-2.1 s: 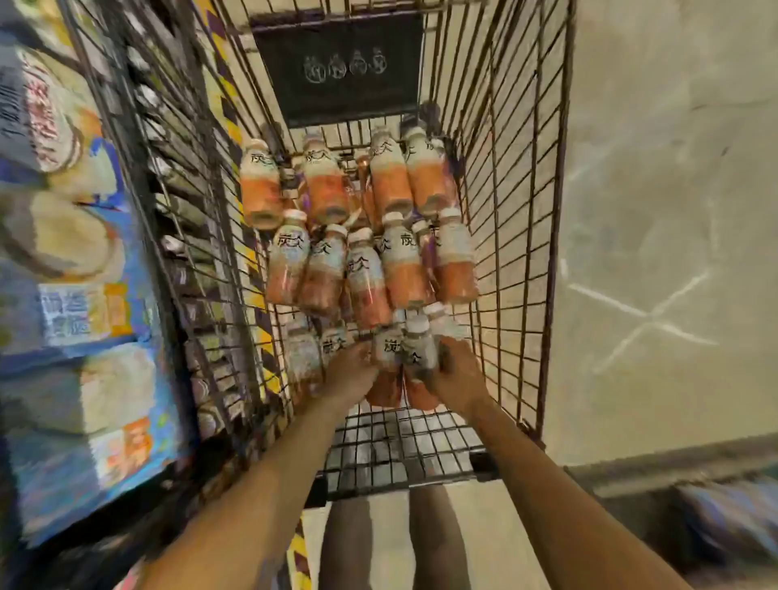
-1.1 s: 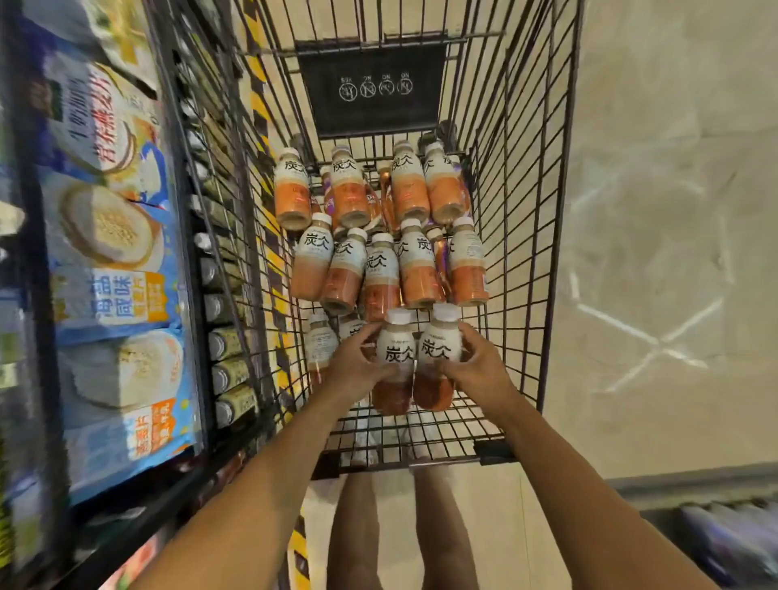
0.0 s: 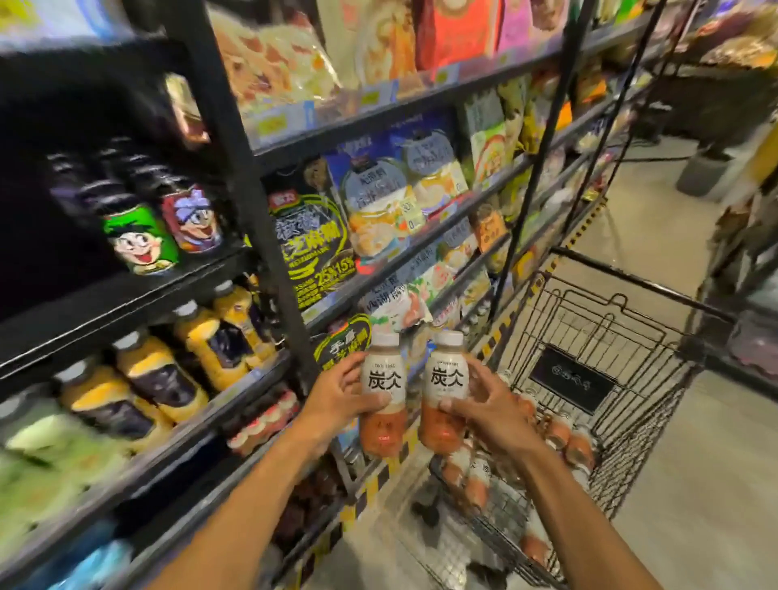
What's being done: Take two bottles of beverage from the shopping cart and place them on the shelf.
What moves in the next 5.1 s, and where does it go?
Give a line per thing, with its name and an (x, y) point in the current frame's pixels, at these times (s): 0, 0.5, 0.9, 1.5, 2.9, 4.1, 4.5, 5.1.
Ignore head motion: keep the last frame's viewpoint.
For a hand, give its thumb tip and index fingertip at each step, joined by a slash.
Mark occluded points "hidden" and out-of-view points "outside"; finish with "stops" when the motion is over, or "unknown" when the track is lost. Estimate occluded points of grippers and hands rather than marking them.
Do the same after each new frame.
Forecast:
white and orange drink bottle: (383, 394) outside outside outside outside outside hidden hidden
white and orange drink bottle: (445, 392) outside outside outside outside outside hidden hidden
left hand: (395, 401)/(375, 359) outside outside outside outside (29, 397)/(6, 321) (379, 396)/(381, 337) (535, 408)/(538, 368)
right hand: (440, 406)/(456, 360) (48, 533)/(48, 415) outside outside outside (123, 388)/(159, 311) (454, 426)/(506, 372) (592, 444)/(632, 416)

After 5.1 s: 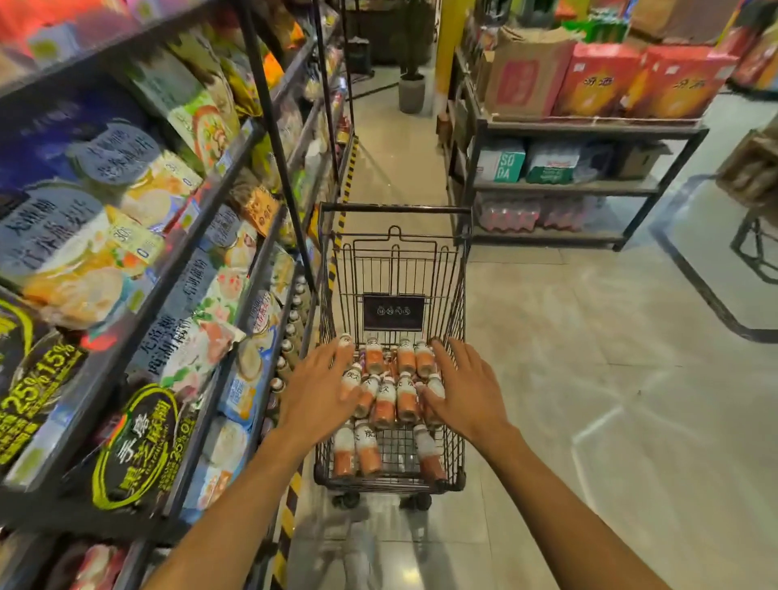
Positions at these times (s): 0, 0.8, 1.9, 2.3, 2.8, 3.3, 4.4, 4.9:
white and orange drink bottle: (367, 395) (367, 395) (371, 398) (374, 377) (372, 343) (338, 347) hidden hidden
white and orange drink bottle: (407, 399) (407, 399) (410, 394) (411, 379) (411, 339) (400, 329) hidden hidden
left hand: (364, 384)/(351, 343) (381, 363)/(376, 344) (378, 397)/(367, 377) (374, 378)/(365, 359) (368, 348)/(366, 331) (347, 351)/(335, 329) unknown
right hand: (419, 384)/(436, 340) (407, 367)/(422, 350) (400, 395)/(418, 381) (403, 382)/(418, 366) (402, 347)/(411, 331) (394, 340)/(399, 314) unknown

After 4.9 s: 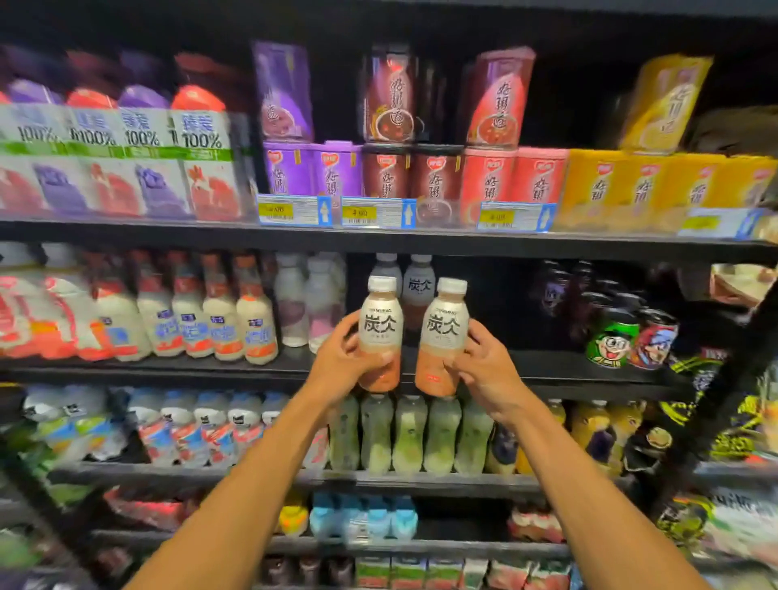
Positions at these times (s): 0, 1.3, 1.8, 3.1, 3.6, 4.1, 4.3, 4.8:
white and orange drink bottle: (379, 335) (383, 309) (385, 303) stops
white and orange drink bottle: (442, 337) (421, 314) (421, 309) (417, 300) stops
left hand: (392, 362)/(373, 319) (379, 345)/(371, 302) (381, 341)/(373, 307) (591, 478)/(600, 423) outside outside outside outside
right hand: (439, 363)/(446, 326) (422, 354)/(429, 301) (422, 353)/(427, 307) (664, 515)/(717, 480) outside outside outside outside

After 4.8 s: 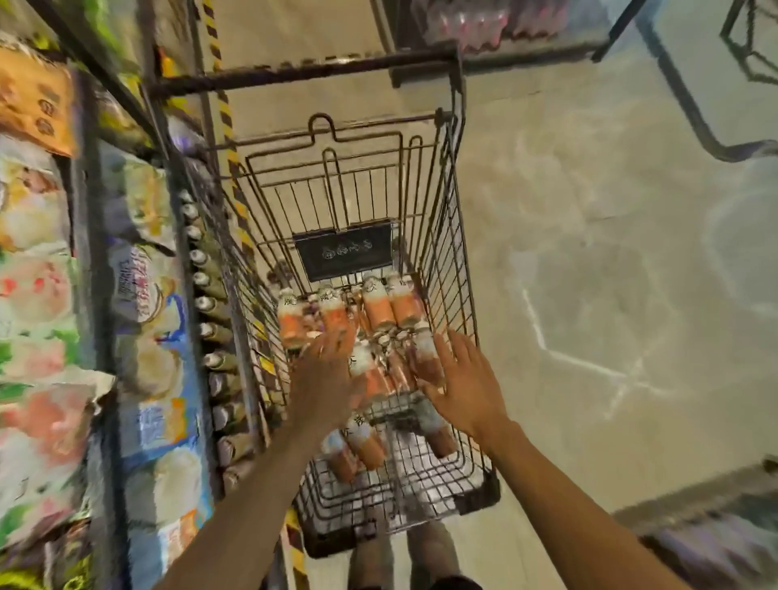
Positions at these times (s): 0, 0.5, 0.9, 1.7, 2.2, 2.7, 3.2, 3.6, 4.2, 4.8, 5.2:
white and orange drink bottle: (367, 371) (363, 364) (364, 370) (338, 375) (260, 548) hidden hidden hidden hidden hidden hidden
white and orange drink bottle: (427, 356) (421, 345) (411, 351) (418, 370) (387, 496) hidden hidden hidden hidden hidden hidden
left hand: (370, 371)/(349, 324) (378, 369)/(351, 354) (375, 374)/(363, 369) (347, 399)/(331, 356) outside/(234, 527) unknown
right hand: (421, 375)/(439, 329) (407, 370)/(429, 342) (398, 363)/(417, 340) (417, 390)/(415, 346) (406, 559)/(376, 411) unknown

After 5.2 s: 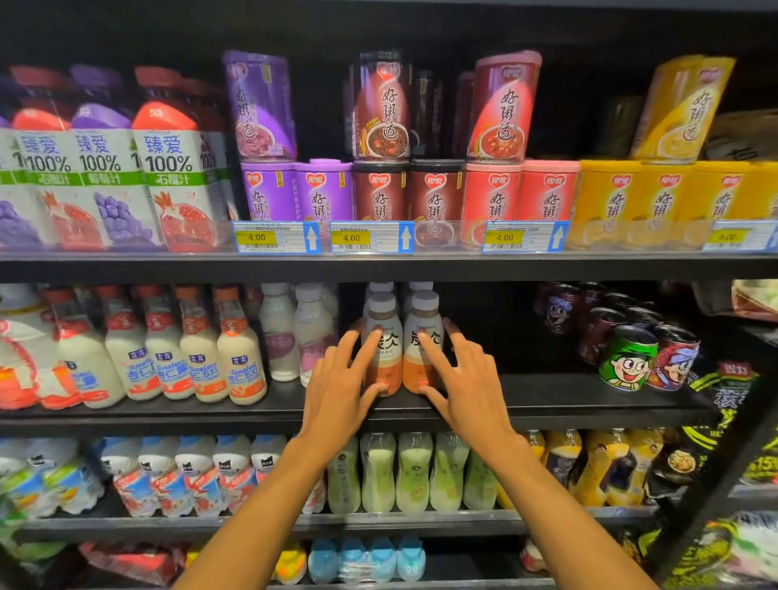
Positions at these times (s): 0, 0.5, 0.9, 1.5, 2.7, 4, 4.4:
white and orange drink bottle: (383, 344) (383, 331) (378, 318) (368, 307) stops
white and orange drink bottle: (423, 343) (420, 329) (412, 316) (407, 305) stops
left hand: (381, 384)/(371, 330) (380, 376)/(370, 338) (374, 366)/(369, 312) (457, 415)/(451, 363) outside outside outside
right hand: (426, 389)/(427, 332) (421, 383)/(429, 338) (423, 378)/(423, 316) (502, 416)/(530, 370) outside outside outside

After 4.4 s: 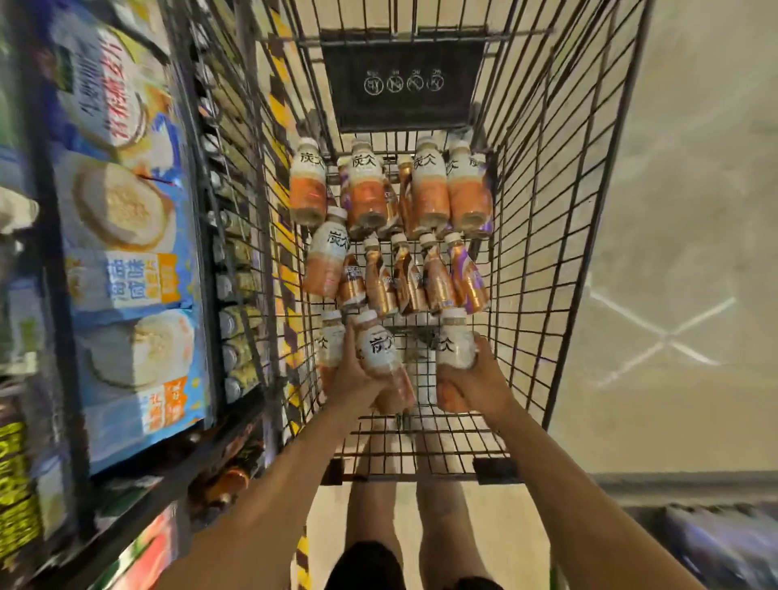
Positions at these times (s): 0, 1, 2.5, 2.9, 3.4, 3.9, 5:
white and orange drink bottle: (455, 359) outside hidden hidden hidden hidden hidden
right hand: (439, 375)/(454, 346) outside/(396, 578) unknown

